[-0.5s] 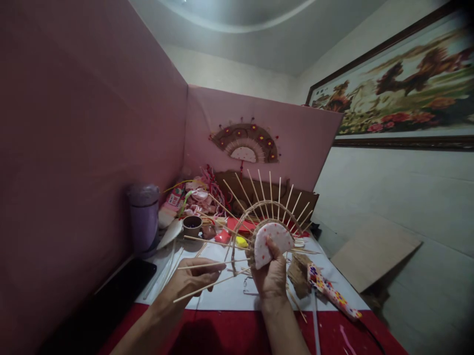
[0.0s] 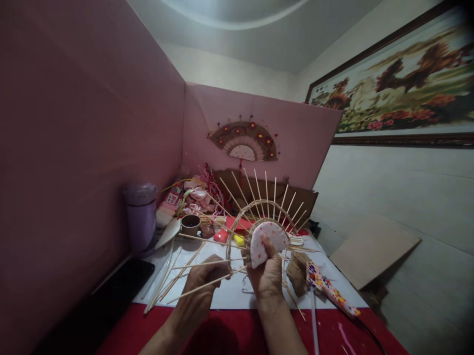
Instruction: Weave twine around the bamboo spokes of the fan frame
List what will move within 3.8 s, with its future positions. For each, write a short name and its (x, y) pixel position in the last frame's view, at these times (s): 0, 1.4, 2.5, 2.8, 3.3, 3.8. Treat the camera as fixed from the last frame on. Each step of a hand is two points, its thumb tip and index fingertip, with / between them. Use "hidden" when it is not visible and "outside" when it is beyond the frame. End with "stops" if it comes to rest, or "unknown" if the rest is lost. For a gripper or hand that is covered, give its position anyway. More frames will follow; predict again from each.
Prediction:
jute twine strand: (227, 258) (222, 265) (207, 257) (202, 254) (203, 252) (221, 261)
left hand: (226, 272)/(230, 276) (219, 270)/(222, 260) unknown
right hand: (262, 237)/(260, 234) (259, 236)/(259, 232) (265, 237)/(265, 233) (268, 237)/(271, 232) stops

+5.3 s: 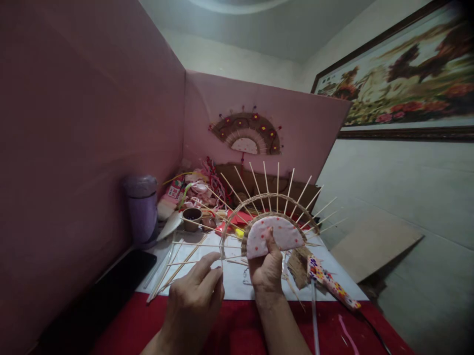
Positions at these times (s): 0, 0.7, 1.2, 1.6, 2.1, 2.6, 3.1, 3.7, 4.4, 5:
jute twine strand: (222, 258) (219, 269) (221, 268) (219, 268) (222, 268) (223, 266) (221, 266) (221, 265) (211, 274) (211, 268)
left hand: (216, 275)/(226, 276) (213, 277)/(219, 285) (218, 274)/(224, 280) (216, 276)/(219, 285) (216, 281)/(225, 277) (217, 280)/(224, 276) (217, 259)/(212, 269) (211, 265)/(218, 265) (202, 288)/(208, 295) (200, 261)/(202, 261)
right hand: (268, 230)/(268, 226) (265, 230)/(264, 225) (265, 231)/(265, 225) (264, 231)/(265, 224) (267, 229)/(265, 225) (267, 227)/(264, 225) (266, 228)/(261, 225) (260, 229)/(258, 225) (263, 229)/(266, 225) (257, 229)/(258, 227)

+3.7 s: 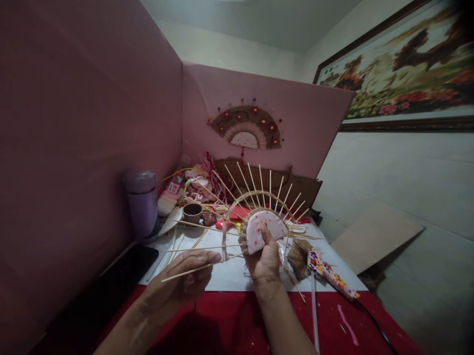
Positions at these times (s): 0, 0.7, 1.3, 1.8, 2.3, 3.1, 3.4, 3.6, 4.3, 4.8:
jute twine strand: (221, 258) (211, 267) (211, 261) (212, 261) (229, 253) (217, 292) (217, 293) (217, 293) (217, 295) (215, 297)
left hand: (211, 258)/(218, 259) (202, 280)/(208, 287) (200, 255)/(202, 255) (194, 264)/(200, 258) (226, 244)/(221, 249) (236, 263)/(235, 247) (233, 254)/(232, 249) (234, 254)/(230, 248) (224, 248)/(224, 252) (218, 248)/(220, 243)

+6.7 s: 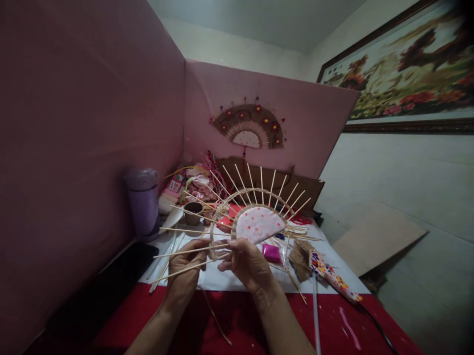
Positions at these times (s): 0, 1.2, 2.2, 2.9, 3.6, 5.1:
fan frame with bamboo spokes and dotted half-round base: (254, 210) (255, 209) (248, 209) (249, 208) (241, 207) (249, 208)
jute twine strand: (210, 306) (210, 310) (183, 288) (173, 253) (189, 233) (213, 237)
left hand: (212, 247)/(212, 243) (215, 248)/(214, 245) (205, 237)/(203, 238) (174, 236)/(179, 234) (180, 218)/(180, 222) (224, 229)/(220, 230)
right hand: (230, 242)/(221, 231) (231, 238)/(222, 226) (230, 246)/(216, 238) (229, 243)/(218, 234) (227, 252)/(213, 244) (237, 250)/(222, 240)

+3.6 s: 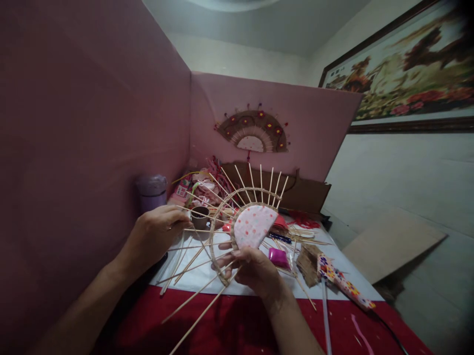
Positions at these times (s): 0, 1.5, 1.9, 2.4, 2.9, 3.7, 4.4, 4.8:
fan frame with bamboo spokes and dotted half-round base: (247, 211) (255, 212) (259, 212) (258, 212) (255, 212) stops
jute twine strand: (199, 237) (221, 240) (225, 236) (223, 229) (217, 235) (219, 235) stops
left hand: (190, 222)/(190, 226) (231, 233)/(227, 234) (242, 234)/(237, 233) (219, 225)/(220, 215) (218, 227)/(223, 220) (220, 236)/(221, 231) (218, 239)/(219, 232) (220, 232)/(217, 231)
right hand: (235, 255)/(221, 248) (245, 253)/(230, 243) (244, 245)/(235, 234) (243, 241)/(233, 232) (241, 243)/(231, 235) (242, 250)/(231, 240) stops

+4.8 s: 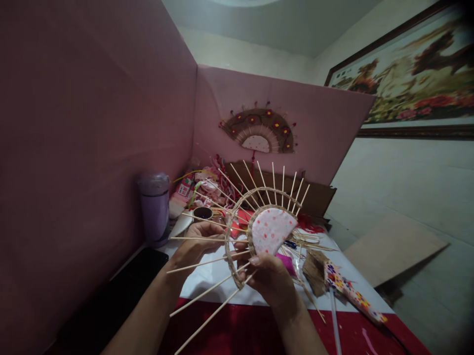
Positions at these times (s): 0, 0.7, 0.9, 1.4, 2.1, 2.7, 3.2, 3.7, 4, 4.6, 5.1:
fan frame with bamboo spokes and dotted half-round base: (262, 216) (263, 215) (262, 215) (263, 215) (259, 216) (254, 217) (251, 218) (255, 218) (257, 218) (257, 217) (271, 213)
jute twine strand: (227, 239) (227, 235) (227, 225) (216, 230) (206, 228) (221, 222) (212, 206) (205, 209) (201, 198) (223, 223) (229, 232)
left hand: (227, 237)/(224, 235) (230, 234)/(228, 232) (229, 228)/(229, 229) (211, 221)/(211, 221) (196, 217)/(195, 220) (220, 213)/(219, 215) (206, 203)/(209, 206) (193, 188)/(193, 190) (188, 193)/(188, 190) (243, 222)/(243, 220) (245, 241)/(243, 242)
right hand: (251, 261)/(238, 245) (253, 261)/(239, 245) (255, 264)/(240, 249) (258, 266)/(241, 252) (256, 268)/(237, 254) (250, 274)/(230, 260) (253, 275)/(231, 265) (260, 270)/(238, 258) (261, 270)/(239, 257) (257, 280)/(235, 262) (253, 252)/(248, 246)

